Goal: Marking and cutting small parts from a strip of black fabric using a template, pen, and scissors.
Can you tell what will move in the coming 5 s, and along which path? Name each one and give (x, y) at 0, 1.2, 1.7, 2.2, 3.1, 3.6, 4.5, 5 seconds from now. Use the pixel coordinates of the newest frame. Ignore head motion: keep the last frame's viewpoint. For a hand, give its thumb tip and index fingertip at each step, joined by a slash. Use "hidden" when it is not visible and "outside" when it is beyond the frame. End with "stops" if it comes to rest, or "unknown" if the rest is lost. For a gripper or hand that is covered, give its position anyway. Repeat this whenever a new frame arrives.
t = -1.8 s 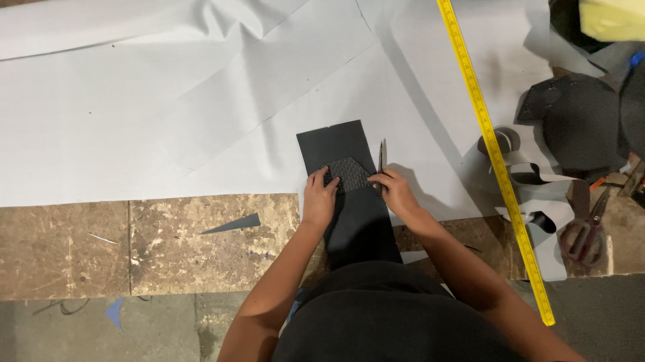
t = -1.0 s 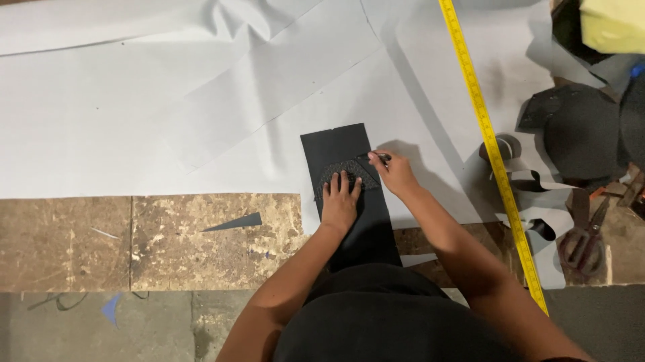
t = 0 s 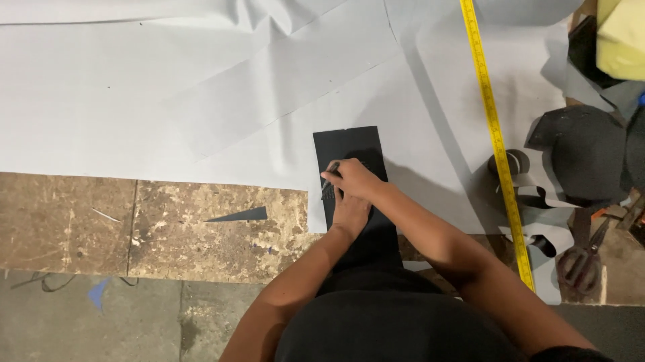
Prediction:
black trapezoid template: (343, 182) (364, 224) (361, 217) (362, 216) (363, 214) stops
black and silver pen: (329, 177) (403, 217) (397, 203) (397, 201) (396, 200) (397, 201) (396, 202) (408, 208)
left hand: (369, 201)/(368, 185) (332, 225)/(339, 219) (337, 221)/(335, 208) (339, 221)/(336, 209) (342, 220)/(335, 209) (341, 219)/(335, 209) (340, 220)/(338, 210) (349, 203)/(353, 206)
right hand: (323, 173)/(325, 178) (385, 244)/(394, 222) (380, 231)/(387, 212) (381, 230)/(387, 212) (382, 228)/(386, 210) (383, 229)/(387, 211) (379, 230)/(385, 213) (393, 221)/(395, 207)

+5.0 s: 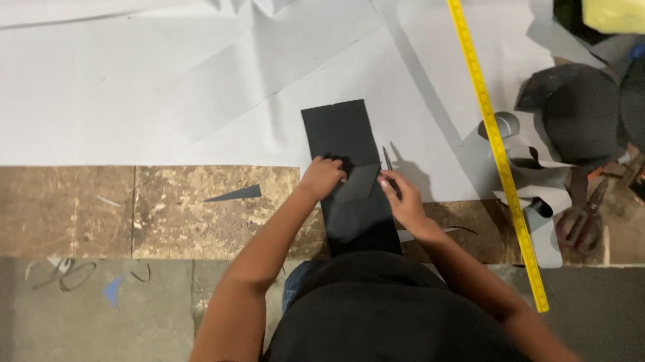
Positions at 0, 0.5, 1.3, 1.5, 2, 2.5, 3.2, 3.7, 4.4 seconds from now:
black trapezoid template: (355, 184) (356, 179) (354, 183) (353, 183) (354, 185) (354, 184) (362, 220) (360, 227) (351, 193)
black and silver pen: (391, 172) (337, 198) (358, 208) (366, 207) (399, 179) (386, 208) (388, 199) (395, 213) (383, 190)
left hand: (337, 176)/(342, 179) (332, 180)/(353, 176) (335, 180)/(354, 177) (332, 178)/(353, 175) (332, 181)/(354, 177) (333, 182)/(354, 175) (340, 229)/(341, 215) (336, 247)/(333, 231) (326, 213)/(327, 207)
right hand: (377, 186)/(379, 173) (336, 197)/(330, 194) (352, 208)/(347, 208) (362, 205)/(356, 205) (400, 175)/(393, 174) (379, 205)/(375, 203) (383, 231)/(380, 203) (378, 238)/(387, 219) (372, 206)/(375, 194)

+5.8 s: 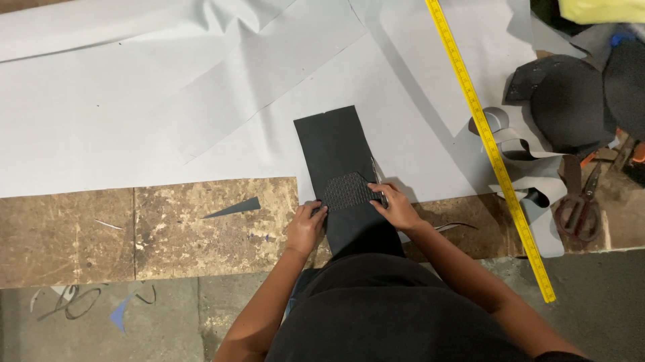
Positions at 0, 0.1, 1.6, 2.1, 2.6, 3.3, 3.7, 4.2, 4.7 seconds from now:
black trapezoid template: (348, 191) (348, 191) (354, 190) (354, 190) (352, 187) (351, 188) (346, 194) (356, 188) (361, 188)
black and silver pen: (378, 184) (378, 184) (379, 183) (379, 182) (378, 182) (396, 191) (322, 189) (354, 149) (382, 179)
left hand: (326, 213)/(326, 208) (326, 213)/(326, 208) (344, 209)/(349, 198) (345, 209)/(350, 199) (354, 206)/(354, 198) (358, 214)/(364, 194) (358, 213)/(365, 196) (344, 187)/(344, 182) (319, 125)/(311, 113)
right hand: (370, 202)/(372, 191) (371, 202)/(372, 192) (373, 199)/(373, 188) (374, 200)/(374, 189) (378, 185)/(370, 176) (388, 187)/(385, 186) (317, 185)/(317, 193) (345, 158)/(344, 155) (376, 213)/(382, 204)

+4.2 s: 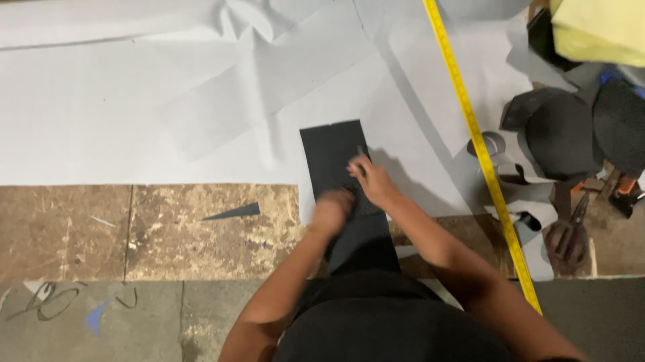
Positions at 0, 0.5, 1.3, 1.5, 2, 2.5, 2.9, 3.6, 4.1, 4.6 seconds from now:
black trapezoid template: (358, 201) (364, 202) (351, 192) (351, 189) (346, 184) (345, 184) (344, 181) (347, 180) (346, 184) (347, 178)
black and silver pen: (361, 163) (385, 194) (389, 188) (384, 172) (380, 162) (379, 161) (378, 159) (378, 156) (373, 185) (328, 186)
black fabric strip: (349, 197) (350, 191) (344, 161) stops
left hand: (346, 200)/(347, 194) (325, 137)/(318, 125) (331, 211)/(317, 182) (336, 205)/(323, 170) (339, 202)/(317, 172) (340, 202)/(317, 172) (339, 200)/(316, 170) (335, 190)/(323, 166) (332, 178)/(342, 170) (331, 178)/(338, 174)
right hand: (351, 172)/(351, 168) (377, 227)/(384, 219) (362, 215)/(377, 198) (359, 210)/(374, 188) (360, 201)/(371, 178) (359, 199)/(370, 178) (359, 197)/(368, 175) (360, 194)/(368, 172) (366, 184)/(356, 177) (320, 185)/(320, 183)

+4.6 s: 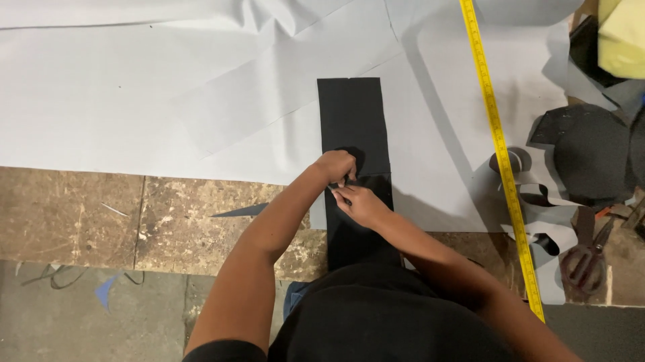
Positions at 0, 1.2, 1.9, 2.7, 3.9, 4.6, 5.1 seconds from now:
black trapezoid template: (360, 185) (361, 189) (366, 193) (372, 228) (371, 216) (357, 194) (358, 194)
black and silver pen: (341, 196) (406, 184) (401, 172) (403, 213) (417, 213) (390, 193) (391, 193)
left hand: (344, 184)/(351, 180) (348, 176)/(363, 179) (342, 219)/(350, 197) (360, 239)/(363, 229) (351, 220)/(349, 213) (330, 212)/(333, 205) (331, 211)/(333, 205)
right hand: (333, 195)/(333, 193) (404, 180)/(400, 186) (392, 193)/(395, 178) (396, 230)/(396, 212) (403, 224)/(409, 206) (381, 209)/(382, 195) (382, 209)/(383, 195)

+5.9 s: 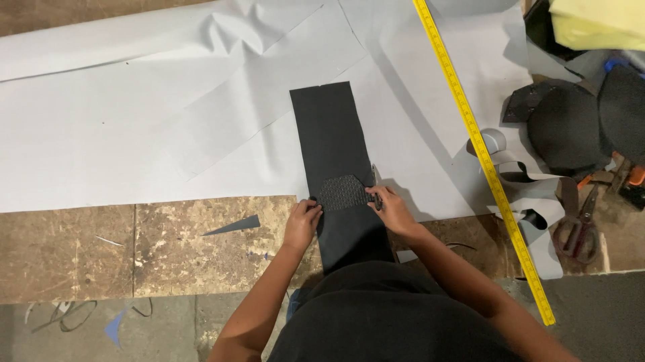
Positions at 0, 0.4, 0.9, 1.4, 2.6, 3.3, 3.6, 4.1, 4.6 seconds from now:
black trapezoid template: (343, 192) (344, 193) (345, 189) (343, 189) (344, 192) (351, 210) (348, 245) (351, 234) (348, 226)
black and silver pen: (375, 187) (375, 187) (380, 187) (373, 179) (365, 152) (376, 192) (367, 225) (387, 216) (383, 204)
left hand: (321, 211)/(320, 206) (325, 210)/(323, 206) (348, 211)/(353, 196) (350, 210)/(358, 194) (332, 203)/(326, 181) (334, 224)/(326, 193) (321, 240)/(329, 233) (328, 241)/(326, 225) (331, 236)/(324, 219)
right hand: (368, 204)/(367, 191) (368, 203)/(367, 190) (371, 193)/(372, 185) (373, 175)/(367, 177) (353, 163)/(356, 158) (356, 230)/(369, 210) (363, 251)/(366, 244) (362, 242)/(375, 226) (362, 239)/(372, 219)

